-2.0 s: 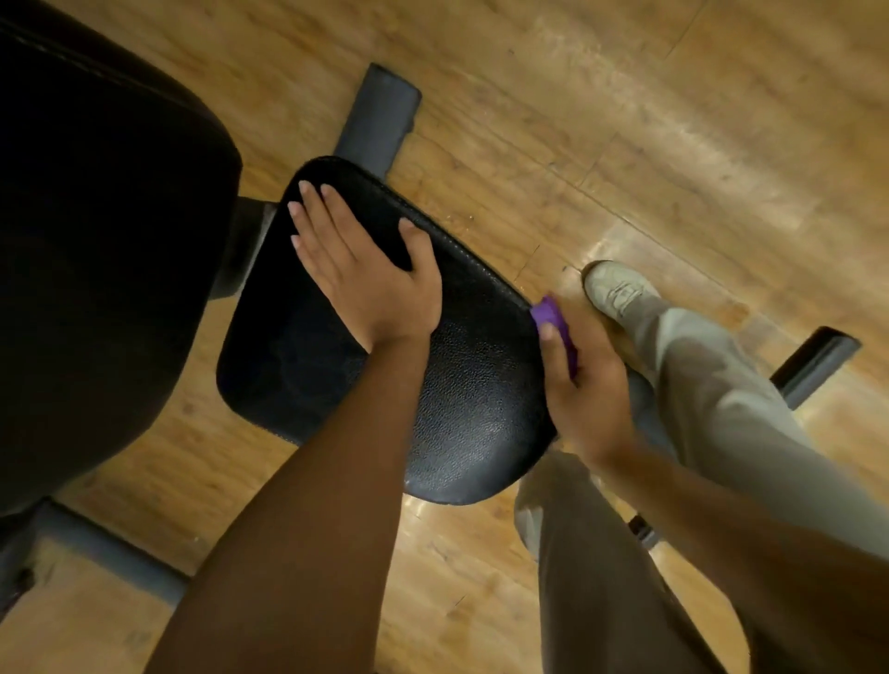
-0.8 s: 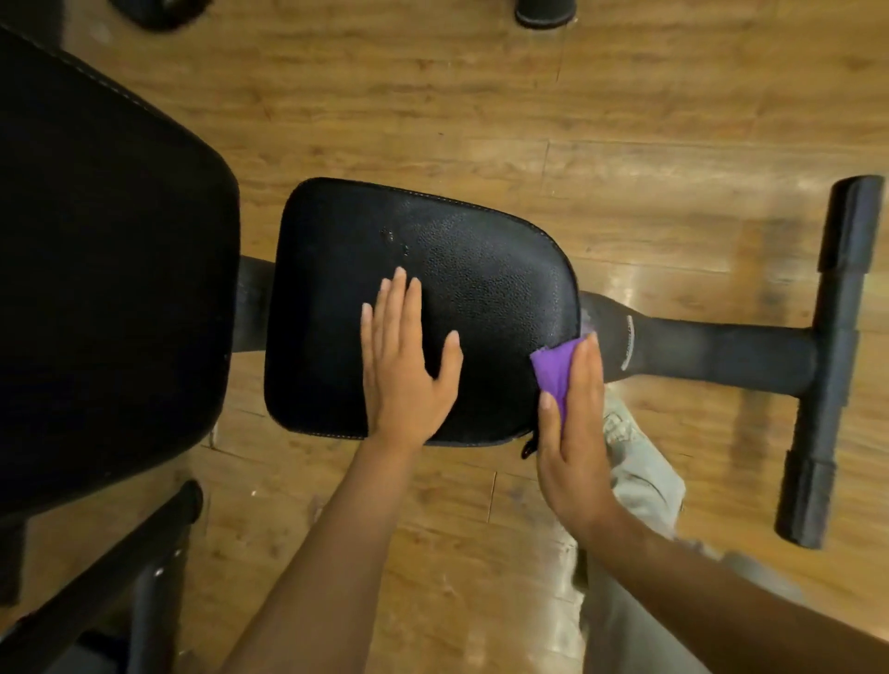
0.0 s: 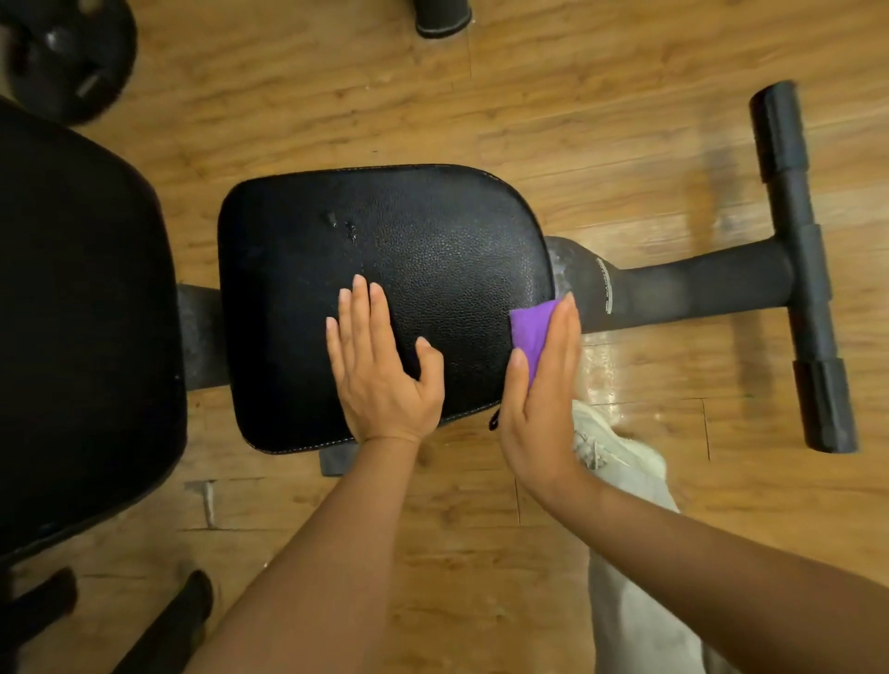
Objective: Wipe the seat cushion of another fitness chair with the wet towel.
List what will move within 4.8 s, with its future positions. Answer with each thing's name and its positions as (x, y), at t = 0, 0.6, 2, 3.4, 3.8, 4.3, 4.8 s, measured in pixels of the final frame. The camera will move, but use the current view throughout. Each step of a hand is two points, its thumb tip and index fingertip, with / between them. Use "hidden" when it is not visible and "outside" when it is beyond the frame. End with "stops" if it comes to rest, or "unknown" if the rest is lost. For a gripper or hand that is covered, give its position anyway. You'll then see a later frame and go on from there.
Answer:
purple towel: (533, 333) (523, 377) (489, 401) (390, 411) (355, 423) (291, 425) (327, 439)
left hand: (415, 337)/(370, 286) (416, 337)/(373, 289) (404, 344)/(399, 312) (279, 455)/(257, 420) (272, 450)/(249, 428) (271, 446)/(240, 428) (268, 445)/(244, 420)
right hand: (520, 350)/(561, 303) (500, 385)/(554, 355) (470, 404)/(483, 394) (408, 414)/(369, 424) (401, 425)/(341, 437) (311, 442)/(266, 440) (330, 443)/(304, 421)

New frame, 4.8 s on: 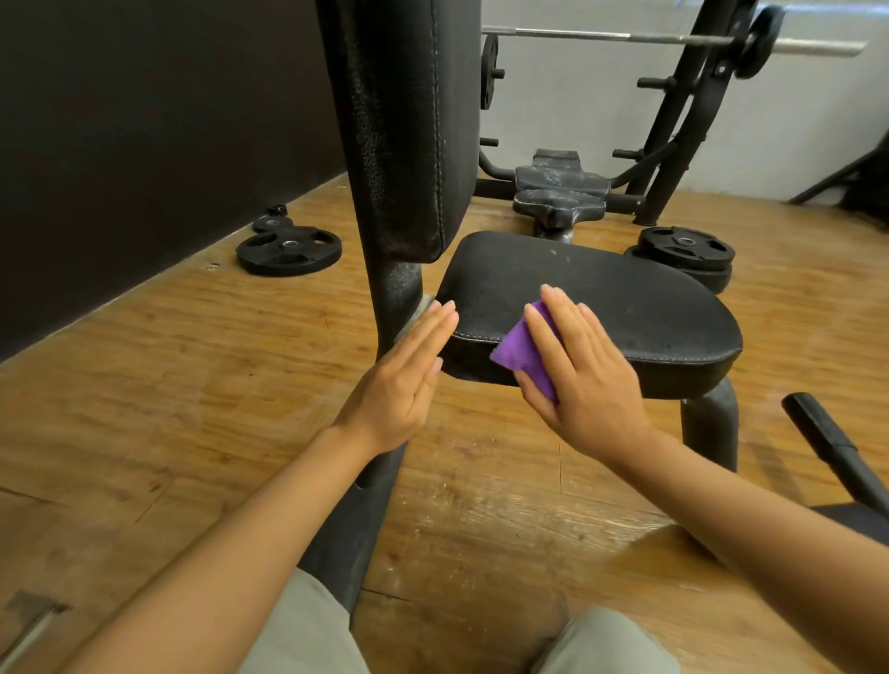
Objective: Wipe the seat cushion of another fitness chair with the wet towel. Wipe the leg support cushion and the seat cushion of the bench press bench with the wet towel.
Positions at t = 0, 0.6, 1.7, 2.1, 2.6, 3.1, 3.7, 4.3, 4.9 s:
purple towel: (525, 349) (529, 361) (589, 364) (657, 326) outside outside outside (788, 49) (699, 53)
left hand: (438, 357)/(450, 309) (440, 355)/(444, 305) (490, 352)/(454, 309) (560, 331)/(508, 284) outside outside outside (778, 36)/(742, 53) (679, 57)/(658, 70)
right hand: (519, 362)/(533, 302) (543, 384)/(513, 353) (584, 366)/(583, 325) (659, 332)/(642, 302) outside outside outside (786, 41)/(770, 55) (695, 48)/(688, 57)

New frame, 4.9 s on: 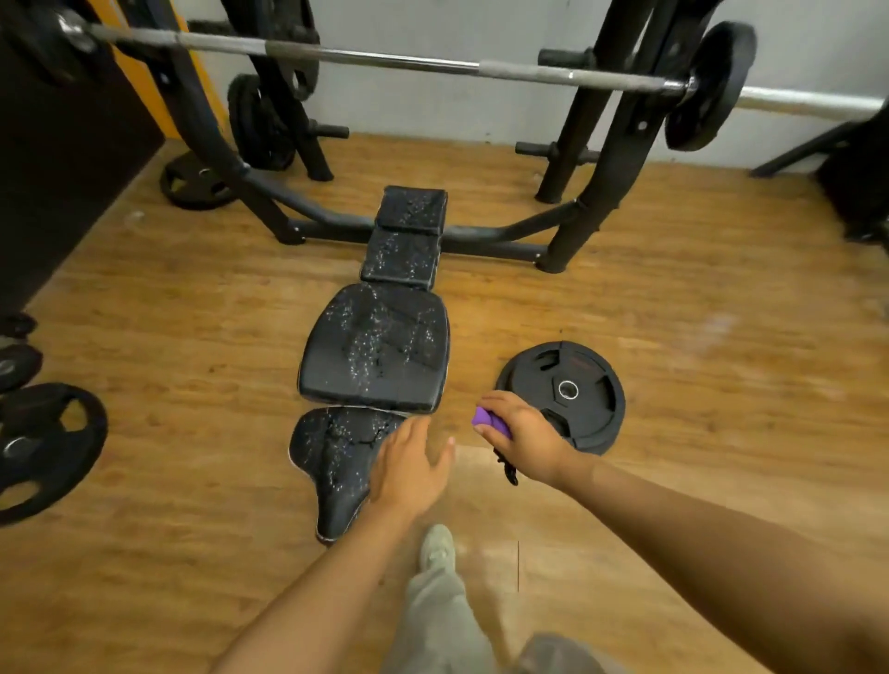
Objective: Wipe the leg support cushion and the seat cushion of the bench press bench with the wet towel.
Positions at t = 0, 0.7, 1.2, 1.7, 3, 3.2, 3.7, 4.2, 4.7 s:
purple towel: (490, 421) (488, 222) (455, 185) (425, 169) (435, 188) (432, 189) (392, 184) (435, 189) (387, 188)
left hand: (448, 435)/(426, 413) (461, 237)/(438, 235) (427, 194)/(409, 200) (401, 179)/(387, 185) (409, 205)/(391, 204) stops
right hand: (479, 425)/(478, 404) (480, 223)/(474, 216) (449, 186)/(444, 183) (420, 171)/(415, 167) (434, 187)/(425, 185) (428, 191)/(422, 187) (393, 186)/(389, 190) (438, 192)/(426, 187) (390, 189)/(380, 183)

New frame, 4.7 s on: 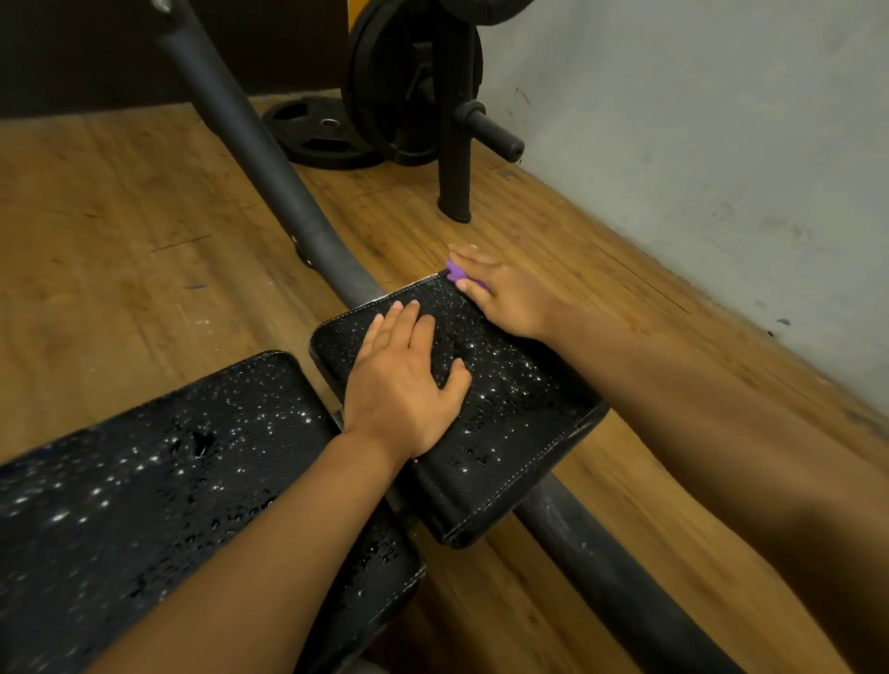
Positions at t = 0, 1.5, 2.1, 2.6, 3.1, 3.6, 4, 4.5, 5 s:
purple towel: (458, 274) (533, 379) (517, 387) (504, 355) (470, 392) (460, 415) (439, 274) (434, 307) (472, 332)
left hand: (461, 356)/(425, 313) (444, 361)/(425, 313) (431, 363)/(428, 316) (420, 367)/(424, 319) (412, 373)/(414, 319) (413, 369)/(402, 312) (413, 369)/(399, 310) (412, 368)/(389, 308) (411, 369)/(388, 308)
right hand: (462, 282)/(453, 251) (528, 402)/(513, 366) (521, 408)/(500, 375) (510, 376)/(496, 346) (482, 417)/(452, 380) (476, 455)/(437, 412) (441, 283)/(433, 251) (440, 327)/(415, 294) (483, 362)/(454, 330)

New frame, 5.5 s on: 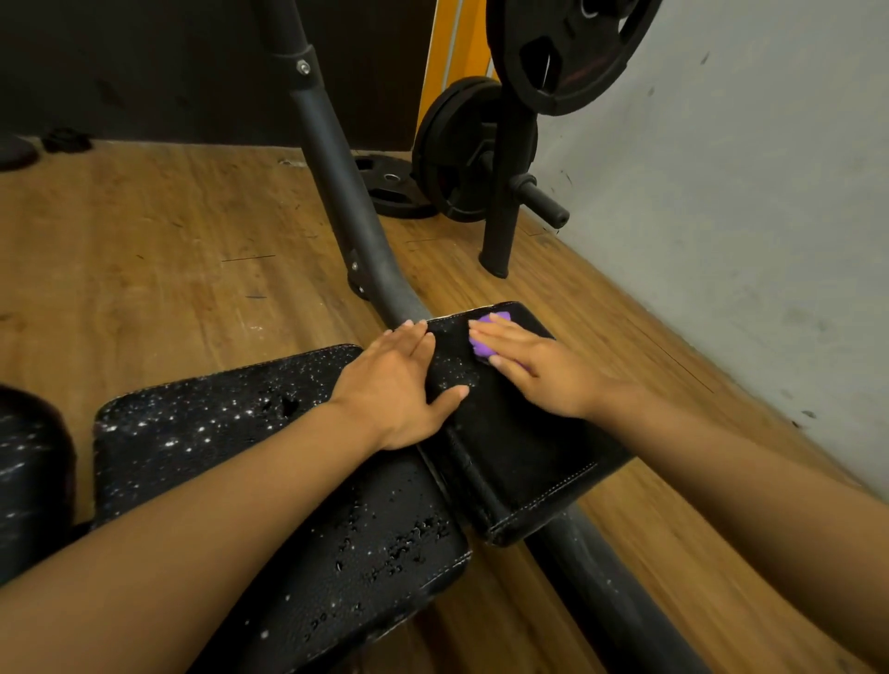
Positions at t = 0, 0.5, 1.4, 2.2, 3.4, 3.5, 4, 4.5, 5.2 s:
purple towel: (489, 335) (425, 334) (443, 444) (470, 465) (353, 411) (328, 360) (393, 517) (345, 388) (367, 423)
left hand: (466, 381)/(432, 319) (351, 429)/(321, 344) (361, 419)/(322, 346) (356, 418)/(319, 346) (337, 421)/(315, 347) (329, 422)/(310, 348) (322, 427)/(306, 356) stops
right hand: (493, 358)/(472, 326) (414, 353)/(405, 323) (458, 480)/(422, 443) (478, 535)/(444, 483) (350, 428)/(349, 373) (334, 366)/(339, 326) (389, 578)/(390, 459) (347, 402)/(366, 350) (362, 443)/(376, 385)

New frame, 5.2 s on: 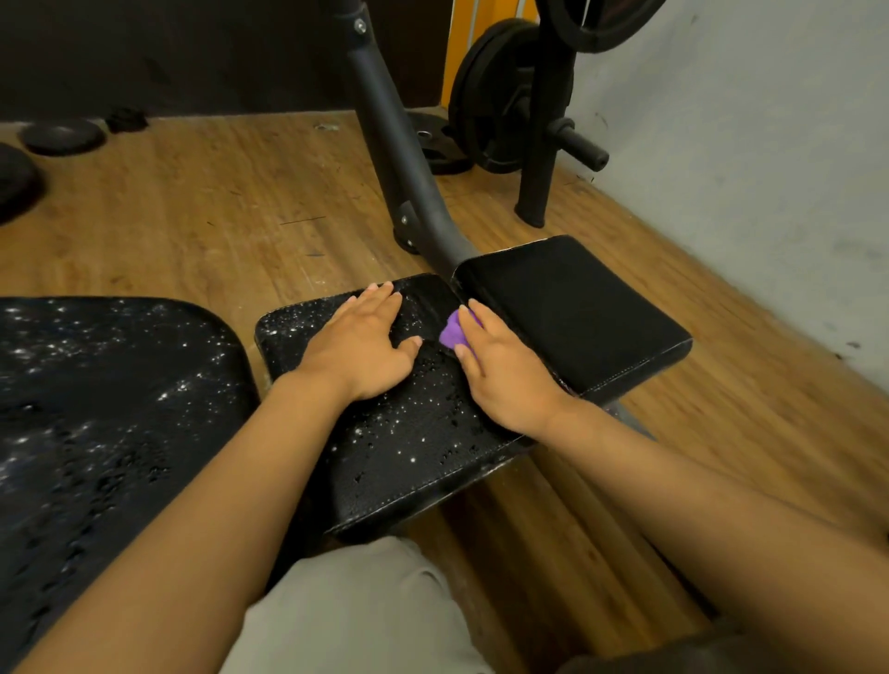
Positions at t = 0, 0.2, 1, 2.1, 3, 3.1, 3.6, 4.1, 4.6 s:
purple towel: (458, 329) (452, 414) (453, 323) (432, 401) (405, 274) (384, 275) (377, 285) (403, 414) (389, 430)
left hand: (419, 331)/(399, 281) (418, 331)/(400, 281) (405, 331)/(399, 285) (353, 359)/(327, 307) (349, 372)/(321, 320) (348, 371)/(320, 319) (346, 379)/(318, 320) (343, 384)/(318, 322) (337, 384)/(316, 325)
right hand: (457, 343)/(461, 300) (462, 450)/(436, 397) (465, 338)/(454, 298) (441, 426)/(412, 375) (412, 282)/(412, 263) (390, 277)/(390, 266) (390, 295)/(381, 266) (428, 444)/(389, 394) (410, 460)/(379, 408)

